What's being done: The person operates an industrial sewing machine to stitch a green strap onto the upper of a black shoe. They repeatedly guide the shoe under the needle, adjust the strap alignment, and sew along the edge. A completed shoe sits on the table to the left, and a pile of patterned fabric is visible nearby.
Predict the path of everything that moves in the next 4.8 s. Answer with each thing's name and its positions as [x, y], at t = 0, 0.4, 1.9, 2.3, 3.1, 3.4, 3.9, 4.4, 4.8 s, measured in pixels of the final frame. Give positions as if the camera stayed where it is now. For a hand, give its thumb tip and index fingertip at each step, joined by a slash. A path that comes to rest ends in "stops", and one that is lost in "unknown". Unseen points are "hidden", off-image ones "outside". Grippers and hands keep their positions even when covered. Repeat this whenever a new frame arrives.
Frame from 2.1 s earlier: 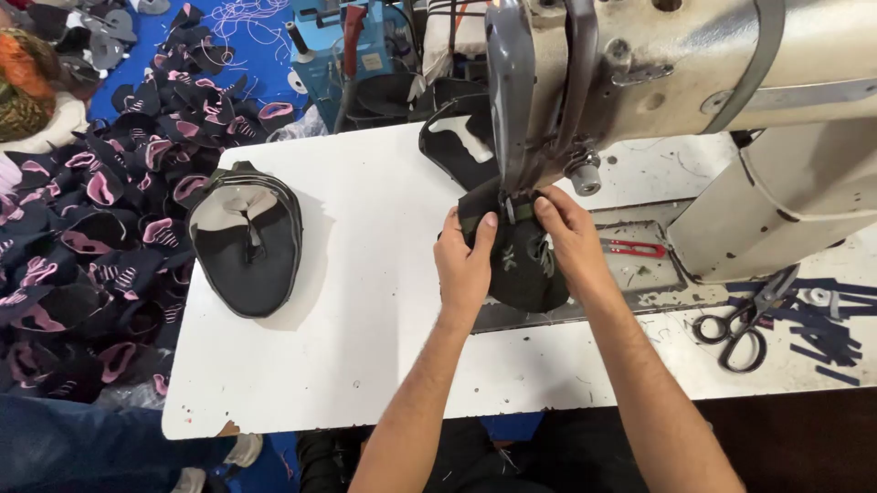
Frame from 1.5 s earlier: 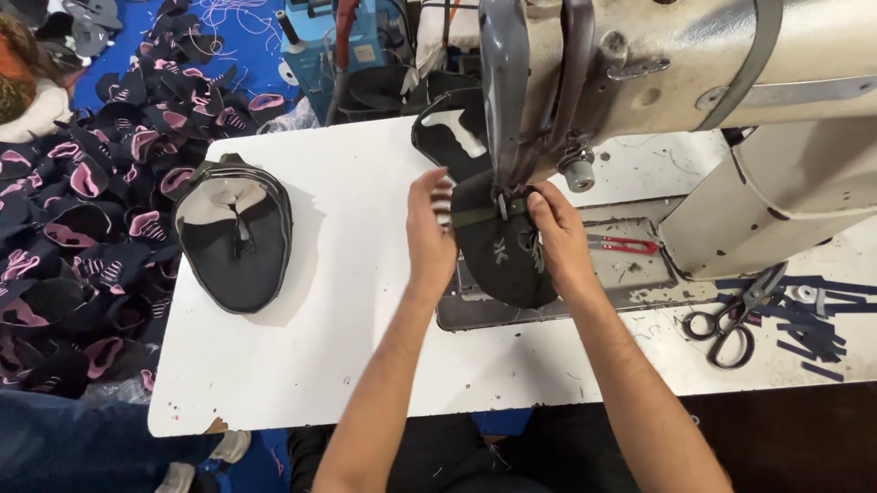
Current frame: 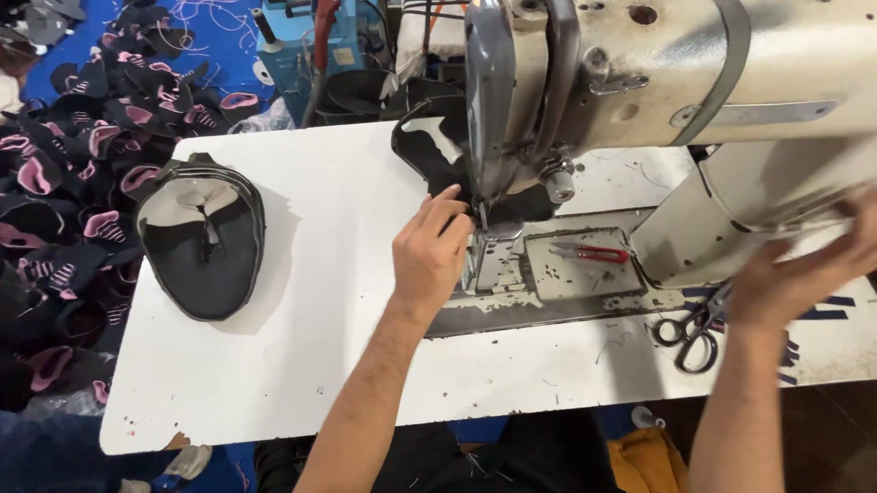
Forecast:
black shoe upper with green strap: [493, 203] [480, 203] [480, 203] [480, 203] [480, 203] [480, 203] [480, 203] [455, 149] [461, 135]
black shoe upper with green strap: [201, 241] [195, 236] [401, 298] [408, 298] [505, 303] [498, 288] [495, 266] stops
red thread snips: [592, 253] [592, 253] [592, 253] [592, 253] [592, 253] [592, 253] [592, 253] [580, 243] [595, 183]
left hand: [465, 218]/[463, 225] [270, 258]/[203, 259] [452, 346]/[440, 321] [453, 346]/[430, 332] [509, 305]/[476, 274] [486, 254]/[463, 238] [471, 213]/[463, 207] [463, 167]/[443, 133] [491, 166]/[461, 123]

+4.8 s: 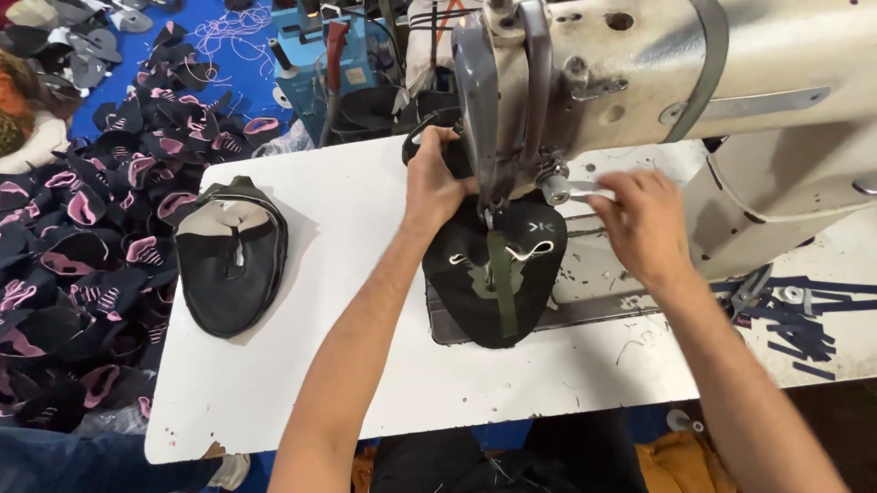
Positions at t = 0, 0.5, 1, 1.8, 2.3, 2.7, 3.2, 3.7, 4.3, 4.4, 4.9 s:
black shoe upper with green strap: [452, 153] [443, 150] [368, 115] [343, 141] [343, 141] hidden hidden hidden hidden hidden hidden
red thread snips: [589, 192] [536, 198] [554, 207] [564, 295] stops
left hand: [489, 179]/[456, 140] [483, 179]/[448, 138] [440, 152]/[384, 114] [479, 288]/[487, 276] [475, 287]/[480, 280] [474, 272]/[481, 264] [463, 266]/[474, 255] [473, 278]/[478, 269] [469, 266]/[475, 262] [469, 267]/[476, 261] [452, 252]/[467, 241]
right hand: [594, 197]/[600, 188] [530, 192]/[530, 167] [558, 208]/[573, 194] [506, 241]/[509, 202] [502, 237]/[507, 209] [504, 219]/[510, 198] [498, 250]/[506, 210] [501, 244]/[502, 209] [504, 232]/[506, 206] [504, 230]/[508, 211] [507, 230]/[507, 202]

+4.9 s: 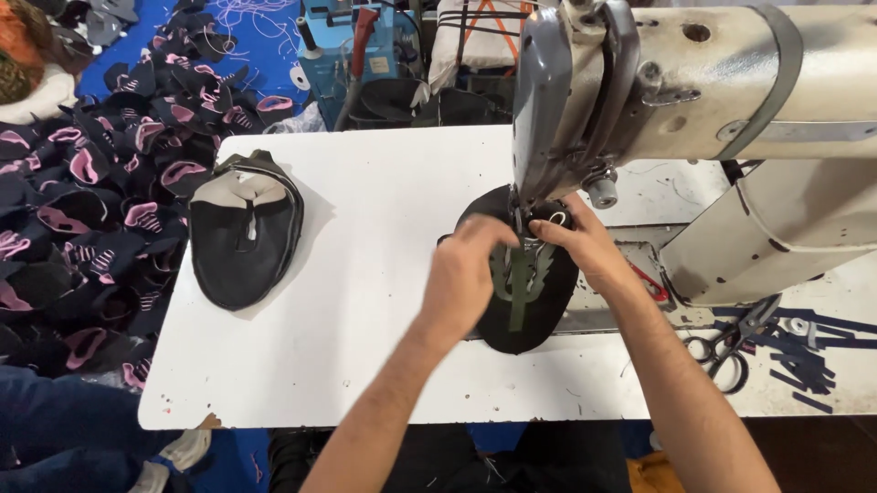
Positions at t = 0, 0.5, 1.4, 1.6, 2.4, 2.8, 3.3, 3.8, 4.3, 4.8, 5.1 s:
black shoe upper with green strap: [518, 271] [518, 271] [506, 252] [504, 252] [523, 256] [518, 244] [520, 216] [504, 200] [480, 224] [478, 243] [482, 237]
left hand: [488, 240]/[505, 231] [508, 228]/[507, 227] [492, 228]/[482, 219] [458, 241]/[459, 248] [493, 278]/[507, 261] [496, 268]/[500, 255] [496, 241]/[496, 228] [500, 234]/[496, 220] [512, 277]/[494, 244] [502, 311]/[476, 277] [400, 229]/[421, 214]
right hand: [537, 227]/[538, 200] [538, 216]/[536, 208] [804, 263]/[866, 228] [803, 266]/[862, 228] [545, 307]/[541, 262] [554, 277]/[533, 251] [555, 273]/[532, 245] [569, 270]/[547, 222] [812, 269]/[856, 249] [791, 278]/[848, 247] [588, 287]/[587, 269]

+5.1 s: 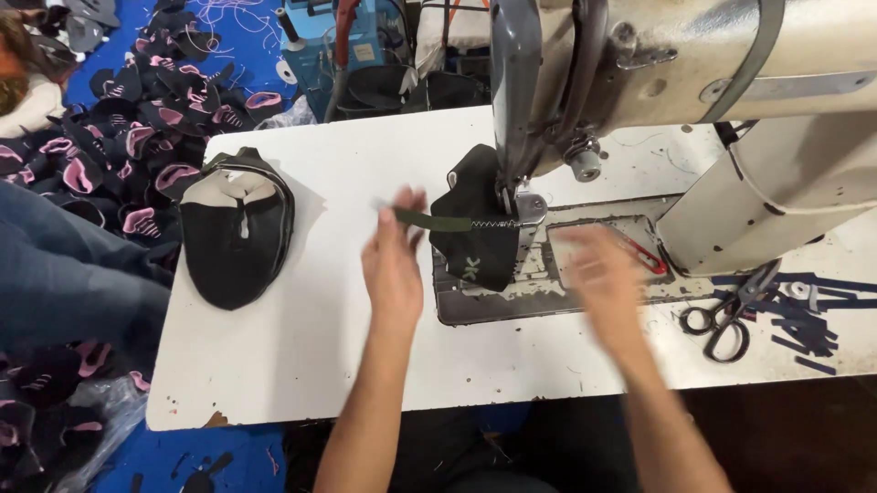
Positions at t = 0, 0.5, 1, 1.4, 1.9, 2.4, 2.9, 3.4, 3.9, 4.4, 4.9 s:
black shoe upper with green strap: [477, 222] [480, 229] [479, 226] [474, 225] [474, 214] [477, 216] [474, 218] [476, 218] [473, 218] [500, 249] [510, 254]
left hand: [393, 219]/[414, 203] [488, 227]/[482, 225] [487, 225]/[480, 222] [466, 223]/[450, 203] [463, 207]/[446, 188] [466, 210]/[447, 191] [463, 212]/[444, 193] [464, 213]/[446, 194] [467, 160]/[455, 122] [483, 245]/[463, 208] [499, 243]/[511, 232]
right hand: [588, 265]/[585, 247] [515, 273]/[517, 277] [516, 230]/[526, 196] [516, 229]/[524, 194] [632, 202]/[655, 167] [811, 238]/[854, 204] [807, 245]/[856, 201] [809, 244]/[872, 197] [557, 303]/[550, 280] [530, 225]/[539, 206] [530, 230]/[537, 203]

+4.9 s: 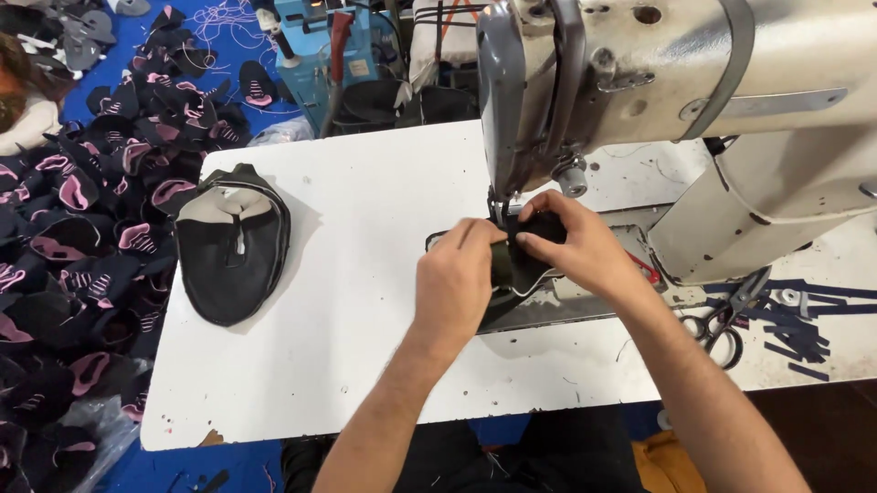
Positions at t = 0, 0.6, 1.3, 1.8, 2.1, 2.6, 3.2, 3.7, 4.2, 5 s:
black shoe upper with green strap: [504, 267] [495, 265] [492, 258] [501, 265] [504, 261] [503, 263] [507, 262] [507, 253] [508, 258] [506, 240]
left hand: [493, 257]/[504, 246] [495, 273]/[499, 265] [493, 271]/[499, 262] [489, 250]/[501, 245] [486, 247]/[501, 243] [466, 226]/[478, 216] [479, 226]/[476, 221] [484, 221]/[475, 222] [469, 222]/[466, 218] [483, 264]/[482, 270]
right hand: [524, 242]/[530, 216] [517, 235]/[526, 214] [518, 221]/[521, 205] [522, 205]/[525, 195] [685, 201]/[711, 170] [746, 264]/[800, 227] [522, 218]/[513, 207] [521, 203]/[514, 208] [529, 217]/[525, 208] [541, 279]/[546, 240]

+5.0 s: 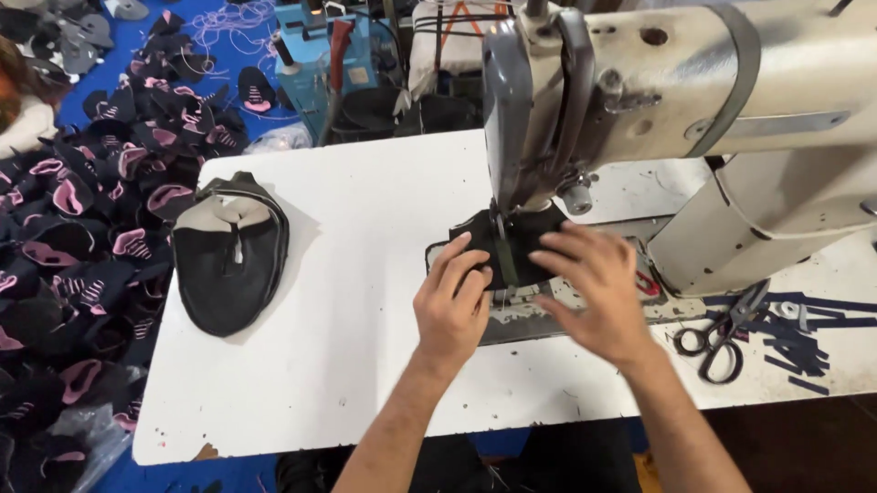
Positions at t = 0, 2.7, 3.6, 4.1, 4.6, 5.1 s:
black shoe upper with green strap: [507, 249] [482, 214] stops
black shoe upper with green strap: [230, 257] [194, 318] [409, 328] [509, 428] [524, 302] [501, 281]
left hand: [484, 273]/[484, 279] [196, 366]/[153, 367] [445, 355]/[429, 337] [524, 430]/[513, 386] [503, 290]/[490, 267] [478, 254]/[473, 242]
right hand: [541, 288]/[546, 249] outside/[574, 469] [523, 398]/[517, 406] [533, 424]/[529, 381] [547, 273]/[553, 258] [527, 245]/[542, 229]

